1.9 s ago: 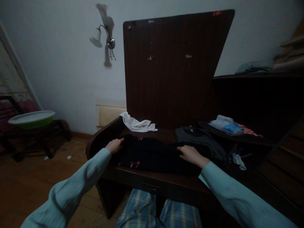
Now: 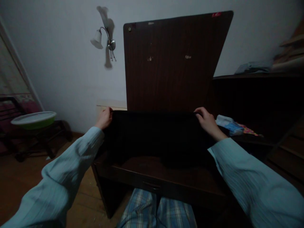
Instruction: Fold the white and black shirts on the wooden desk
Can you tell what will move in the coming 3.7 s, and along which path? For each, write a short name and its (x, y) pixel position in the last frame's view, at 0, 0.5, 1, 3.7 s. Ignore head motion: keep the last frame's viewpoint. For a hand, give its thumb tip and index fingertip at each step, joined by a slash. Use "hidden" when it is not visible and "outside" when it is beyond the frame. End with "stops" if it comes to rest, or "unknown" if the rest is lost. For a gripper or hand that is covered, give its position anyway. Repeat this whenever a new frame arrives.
black shirt with pink print: (154, 135) (153, 153) (149, 169) (147, 124)
dark gray shirt: (197, 139) (197, 139) (197, 139) (189, 156)
left hand: (112, 114)/(112, 112) (115, 157)/(120, 145) (103, 164)/(113, 158) (176, 150)/(176, 146)
right hand: (196, 115)/(193, 113) (188, 165)/(182, 148) (191, 166)/(189, 166) (188, 150)/(182, 146)

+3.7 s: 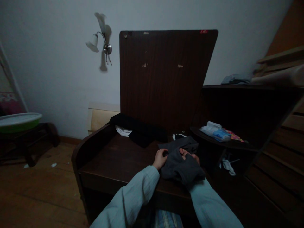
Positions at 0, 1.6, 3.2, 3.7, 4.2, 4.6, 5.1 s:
dark gray shirt: (181, 162) (159, 159) (153, 166) (153, 167) (152, 169) (152, 170) (152, 156)
left hand: (168, 156)/(169, 151) (108, 144)/(109, 140) unknown
right hand: (180, 156)/(174, 152) (203, 147)/(203, 148) (179, 164)/(177, 164) (180, 174)/(177, 172) (184, 162)/(179, 160) (183, 158)/(182, 160) (191, 143)/(190, 144)

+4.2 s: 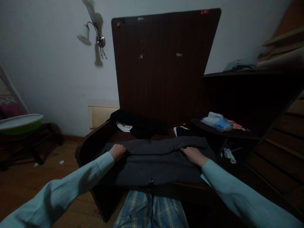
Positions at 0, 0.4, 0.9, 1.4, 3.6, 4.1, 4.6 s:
dark gray shirt: (154, 161) (154, 162) (153, 149) (149, 130) (141, 121) stops
black shirt with white lettering: hidden hidden hidden hidden (189, 140) (174, 145) (158, 151)
right hand: (186, 153)/(181, 152) (184, 150)/(183, 151) (192, 134)/(191, 136) (191, 110)/(190, 110) (187, 140)/(189, 140) unknown

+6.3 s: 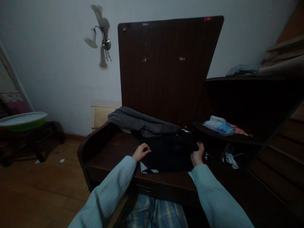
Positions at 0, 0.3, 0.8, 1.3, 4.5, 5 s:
black shirt with white lettering: (166, 153) (161, 148) (160, 150) (158, 150) (143, 116) (143, 116)
black shirt with yellow and white graphic: (192, 142) (192, 142) (192, 142) (192, 142) (189, 141) (176, 149)
left hand: (150, 150)/(149, 151) (122, 140)/(125, 139) (143, 146)/(143, 143) (142, 152)/(144, 149) (140, 147)/(143, 145) (142, 148)/(146, 147)

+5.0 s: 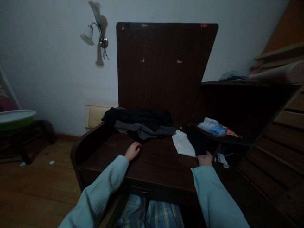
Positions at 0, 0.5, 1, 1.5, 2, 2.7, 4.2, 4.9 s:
black shirt with yellow and white graphic: (171, 150) (155, 161) (153, 163) (151, 162) (158, 158) (152, 156) (150, 153) (149, 163)
left hand: (139, 149)/(142, 148) (143, 147)/(144, 150) (145, 153)/(145, 150) (138, 149)/(139, 143) (144, 154)/(145, 149) (105, 138)/(105, 133) (114, 139)/(113, 140) (108, 161)/(113, 147)

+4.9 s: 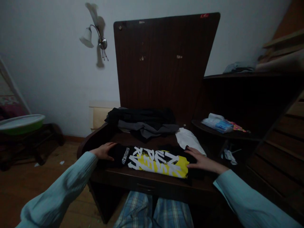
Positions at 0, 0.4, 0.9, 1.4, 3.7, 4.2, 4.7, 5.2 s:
black shirt with yellow and white graphic: (153, 161) (153, 163) (149, 137) (136, 117) stops
white shirt: (189, 140) (189, 140) (189, 140) (186, 140) (162, 153) (163, 155) stops
left hand: (112, 160)/(117, 146) (113, 161)/(117, 157) (105, 128)/(108, 123) (129, 145)/(132, 138) (152, 145)/(155, 148) (151, 155)/(153, 148) (151, 148)/(153, 150) (154, 153)/(154, 149)
right hand: (188, 165)/(184, 154) (187, 165)/(186, 164) (183, 133)/(181, 131) (183, 144)/(188, 142) (165, 155)/(158, 149) (176, 142)/(181, 136) (176, 141)/(177, 142) (175, 146)/(176, 145)

